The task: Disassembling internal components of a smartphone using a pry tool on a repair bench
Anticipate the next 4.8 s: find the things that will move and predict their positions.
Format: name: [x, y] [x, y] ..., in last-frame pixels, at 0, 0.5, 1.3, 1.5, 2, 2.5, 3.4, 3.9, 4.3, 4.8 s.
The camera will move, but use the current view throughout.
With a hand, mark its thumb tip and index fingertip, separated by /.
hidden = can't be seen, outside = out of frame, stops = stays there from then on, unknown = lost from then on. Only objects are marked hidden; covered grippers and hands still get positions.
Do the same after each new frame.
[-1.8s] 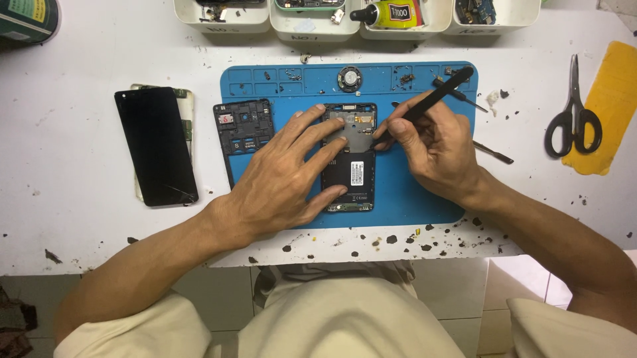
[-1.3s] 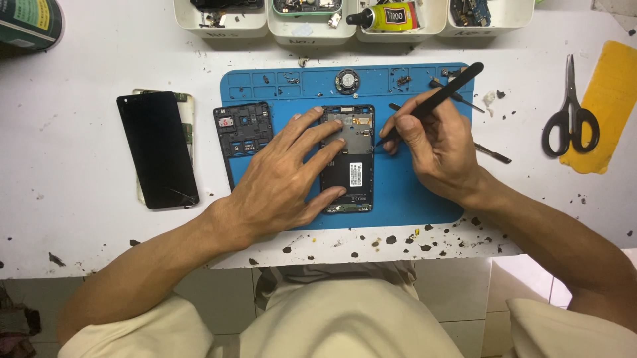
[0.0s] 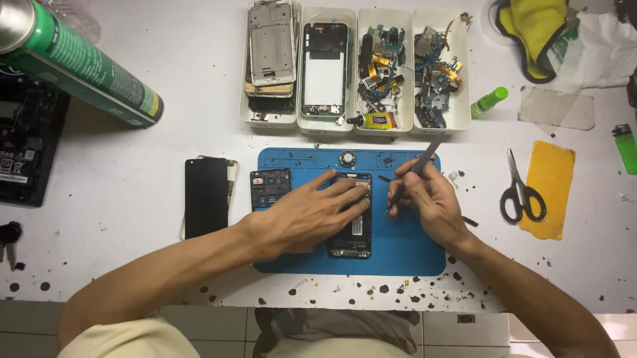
opened smartphone chassis with battery: [350, 216] [352, 203] [356, 182] stops
black tweezers: [415, 172] [441, 149] [466, 147] [448, 151] [401, 127] [396, 137] [399, 131] stops
left hand: [312, 227]/[366, 205] [327, 196]/[363, 183] [348, 210]/[340, 157] [336, 208]/[335, 157] stops
right hand: [410, 173]/[396, 171] [424, 159]/[419, 144] [417, 161]/[420, 143] [406, 168]/[403, 152] [370, 150]/[366, 141] [366, 152]/[363, 147] stops

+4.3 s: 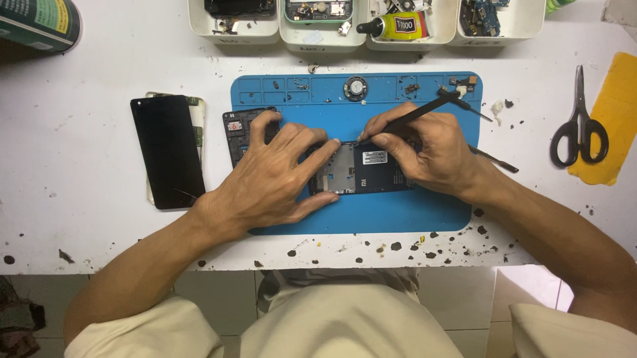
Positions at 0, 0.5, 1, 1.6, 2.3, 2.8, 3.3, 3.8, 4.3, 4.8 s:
opened smartphone chassis with battery: [360, 167] [361, 168] [361, 170] [355, 156] [347, 168] [349, 162] stops
black tweezers: [409, 117] [408, 115] [441, 116] [440, 142] [425, 180] [436, 164] [433, 164] [431, 170] [435, 162] [436, 162]
left hand: [339, 197]/[334, 142] [338, 198]/[335, 142] [326, 189]/[331, 156] [309, 166]/[324, 161] [320, 166]/[327, 156] [335, 189]/[331, 150] stops
right hand: [374, 137]/[370, 133] [375, 134]/[370, 132] [403, 142]/[398, 131] [404, 154]/[401, 142] [386, 193]/[378, 183] [401, 166]/[400, 159] [399, 165]/[399, 160] [396, 170]/[396, 166] [400, 167]/[400, 155] [401, 169]/[399, 156]

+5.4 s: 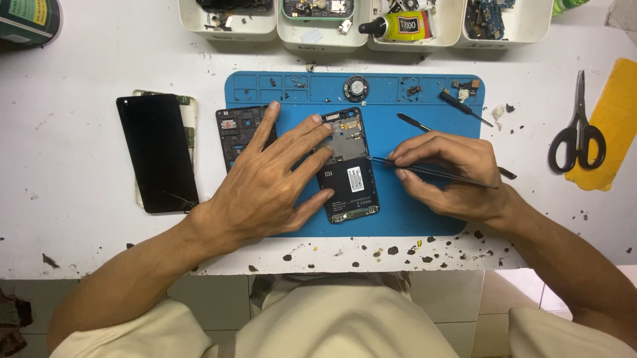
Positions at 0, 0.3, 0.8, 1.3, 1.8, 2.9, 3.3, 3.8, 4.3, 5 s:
black tweezers: [434, 173] [430, 176] [447, 164] [445, 158] [429, 160] [414, 112] [418, 104] [420, 128] [409, 153] [414, 102]
right hand: [397, 174]/[398, 163] [385, 177]/[390, 165] [396, 176]/[392, 160] [392, 173]/[390, 159] [383, 168]/[381, 156] [378, 143]/[376, 138] [381, 138]/[378, 133] [380, 151]/[375, 146] [375, 162]/[370, 153] [379, 137]/[375, 135]

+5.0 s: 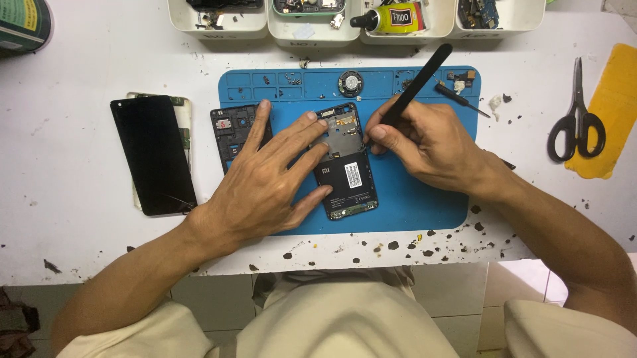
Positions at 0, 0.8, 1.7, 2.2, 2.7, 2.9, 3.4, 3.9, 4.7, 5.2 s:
black tweezers: [409, 94] [436, 118] [431, 133] [431, 132] [431, 129] [430, 127] [427, 119] [427, 118] [424, 120] [422, 120]
right hand: [375, 132]/[371, 129] [382, 140]/[375, 132] [385, 153]/[391, 138] [385, 151]/[390, 138] [385, 148]/[392, 136] [384, 147]/[389, 135] [381, 143]/[384, 135] [380, 143]/[384, 133] stops

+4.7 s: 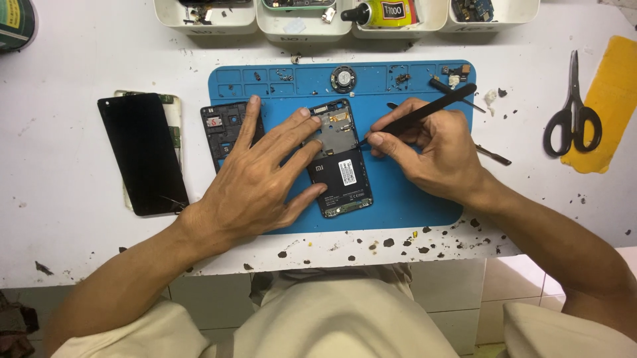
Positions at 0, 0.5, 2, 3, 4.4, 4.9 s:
black tweezers: [418, 115] [416, 115] [446, 98] [428, 154] [427, 139] [428, 138]
left hand: [326, 185]/[320, 144] [326, 187]/[320, 144] [327, 187]/[319, 146] [324, 186]/[338, 153] stops
right hand: [370, 139]/[375, 131] [369, 140]/[373, 129] [407, 111]/[402, 108] [385, 161]/[385, 148] [383, 150]/[384, 139] [385, 148]/[386, 139]

